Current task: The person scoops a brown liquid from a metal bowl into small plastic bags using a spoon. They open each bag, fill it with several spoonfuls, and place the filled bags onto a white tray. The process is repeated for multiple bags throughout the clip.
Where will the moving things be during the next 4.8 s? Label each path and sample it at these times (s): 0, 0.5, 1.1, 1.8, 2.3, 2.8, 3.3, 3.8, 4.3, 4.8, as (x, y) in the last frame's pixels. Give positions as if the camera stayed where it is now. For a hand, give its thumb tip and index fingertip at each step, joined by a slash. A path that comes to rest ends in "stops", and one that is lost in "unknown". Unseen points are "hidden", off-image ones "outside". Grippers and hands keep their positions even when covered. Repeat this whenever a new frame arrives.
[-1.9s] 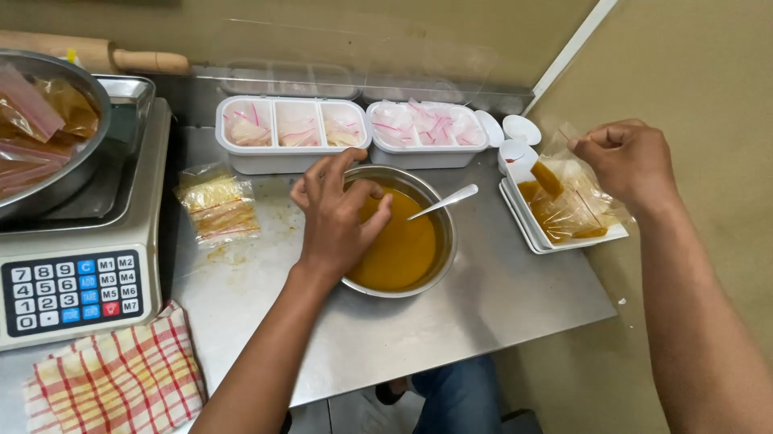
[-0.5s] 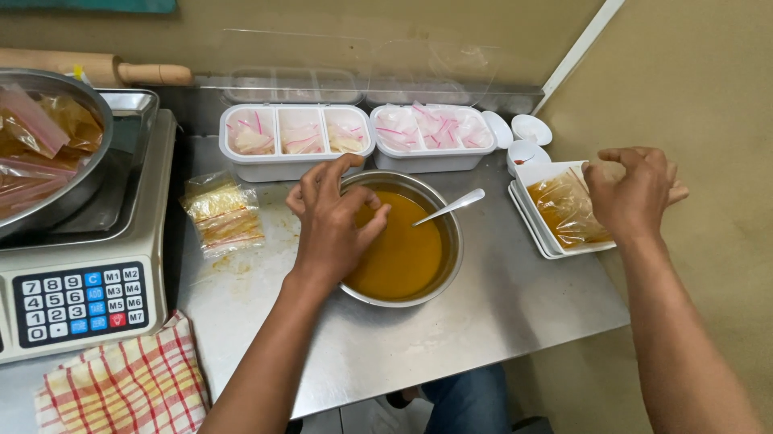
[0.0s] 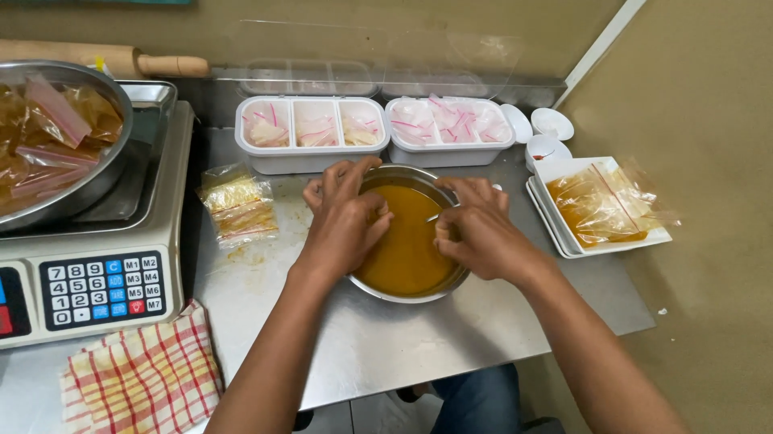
small clear zip bag: hidden hidden hidden (241, 195) (248, 198) (315, 177) (411, 196) (413, 197) (409, 192) (407, 201)
left hand: (385, 217)/(383, 217) (388, 229)/(385, 220) (330, 192)/(332, 171) (228, 223)/(230, 211) (230, 203)/(228, 199) (305, 190)/(305, 165) (399, 196)/(409, 158) (409, 190)/(406, 194) (403, 199)/(394, 200) (395, 211)/(390, 211)
right hand: (442, 246)/(444, 242) (433, 244)/(431, 230) (499, 203)/(506, 191) (513, 224)/(515, 217) (514, 224)/(516, 219) (529, 212)/(531, 208) (425, 187)/(418, 179) (428, 189)/(422, 178) (425, 197)/(427, 180) (413, 212)/(408, 205)

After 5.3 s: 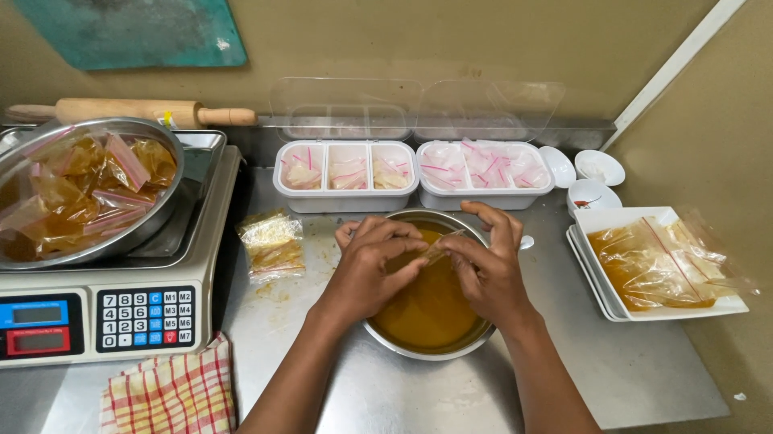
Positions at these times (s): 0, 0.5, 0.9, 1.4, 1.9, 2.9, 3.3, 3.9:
small clear zip bag: (432, 253) (427, 256) (437, 250) (445, 246) (431, 244) (429, 253) (426, 257) (428, 270)
left hand: (421, 263)/(424, 247) (418, 257)/(416, 255) (417, 260)/(412, 255) (423, 257)/(416, 258) (399, 240)/(396, 242) (414, 260)/(413, 257) (424, 268)/(419, 255) (443, 312)/(435, 238)
right hand: (451, 244)/(439, 249) (433, 254)/(428, 253) (437, 254)/(431, 256) (435, 253)/(432, 259) (427, 257)/(425, 261) (433, 261)/(429, 255) (447, 256)/(437, 253) (440, 261)/(430, 262)

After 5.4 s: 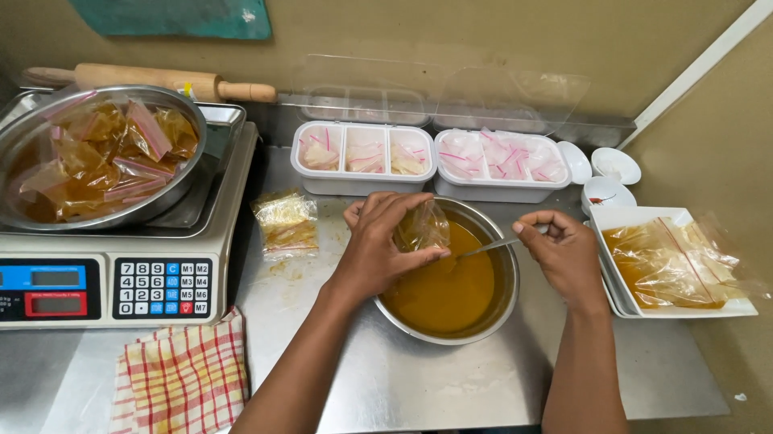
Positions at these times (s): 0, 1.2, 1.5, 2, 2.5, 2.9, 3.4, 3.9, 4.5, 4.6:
metal spoon: (495, 245) (496, 222) (499, 234) (501, 253) (496, 218) (481, 229) (484, 259) (502, 215) (516, 240) (515, 244)
small clear zip bag: (423, 227) (419, 224) (425, 218) (413, 208) (409, 214) stops
left hand: (443, 256)/(429, 194) (442, 249)/(426, 189) (448, 236)/(434, 178) (438, 230)/(419, 172) (433, 235)/(413, 176) (431, 237)/(412, 180) (433, 238)/(414, 182) stops
right hand: (520, 226)/(525, 221) (537, 206)/(523, 209) (531, 209)/(519, 215) (523, 220)/(513, 228) (538, 206)/(528, 206) (507, 214)/(499, 213) (517, 223)/(507, 227) (553, 203)/(541, 205) (552, 206)/(537, 218) (547, 208)/(533, 221)

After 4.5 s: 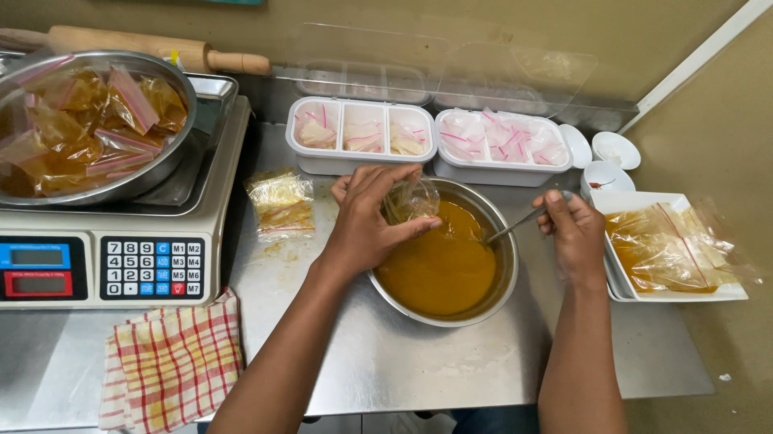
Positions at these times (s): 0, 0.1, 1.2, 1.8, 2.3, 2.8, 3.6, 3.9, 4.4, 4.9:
metal spoon: (517, 224) (516, 228) (476, 212) (479, 243) (513, 221) (496, 202) (486, 237) (514, 235) (504, 204) (501, 223)
right hand: (553, 189)/(537, 202) (549, 191)/(534, 205) (506, 200)/(499, 196) (507, 208)/(497, 216) (559, 187)/(542, 200) (541, 186)/(526, 191) (524, 200)/(509, 211) (549, 191)/(535, 209) (554, 185)/(539, 191) (531, 192)/(520, 203)

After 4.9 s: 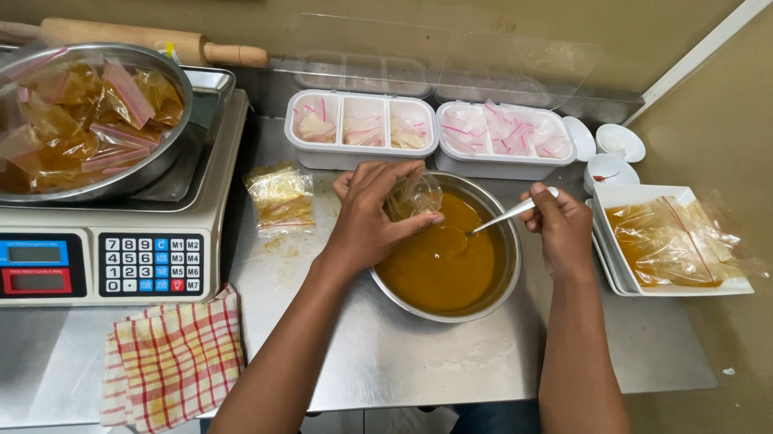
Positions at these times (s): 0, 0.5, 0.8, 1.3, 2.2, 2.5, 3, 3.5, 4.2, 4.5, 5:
metal spoon: (504, 217) (510, 195) (503, 198) (496, 207) (487, 211) (490, 206) (517, 195) (531, 187) (526, 177) (510, 173) (501, 167)
left hand: (437, 223)/(420, 163) (439, 224)/(422, 163) (439, 224)/(424, 165) (440, 224)/(424, 165) (439, 223)/(421, 165) (439, 224)/(420, 167) (442, 228)/(423, 169) (443, 230)/(428, 172) stops
right hand: (535, 186)/(523, 196) (572, 176)/(554, 181) (557, 177)/(544, 185) (535, 183)/(526, 190) (528, 185)/(519, 193) (532, 183)/(523, 190) (563, 171)/(551, 177) (592, 157)/(578, 166) (588, 137)/(580, 151) (571, 127)/(563, 141) (567, 114)/(556, 133)

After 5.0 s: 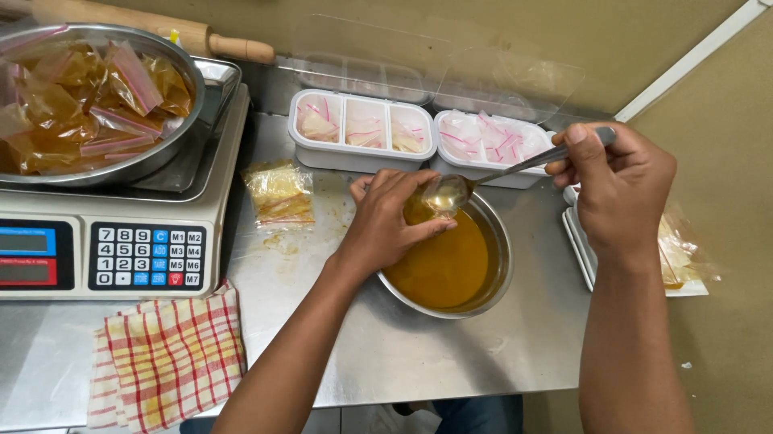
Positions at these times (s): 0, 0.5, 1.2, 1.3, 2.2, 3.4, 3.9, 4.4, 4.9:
metal spoon: (510, 170) (552, 176) (494, 217) (493, 218) (491, 220) (501, 214) (523, 202) (535, 189) (523, 182)
right hand: (573, 125)/(561, 142) (639, 152)/(624, 165) (543, 200)/(532, 206) (539, 203)/(529, 208) (535, 203)/(526, 207) (549, 197)/(539, 202) (580, 184)/(567, 190) (595, 167)/(586, 178) (588, 153)/(578, 165)

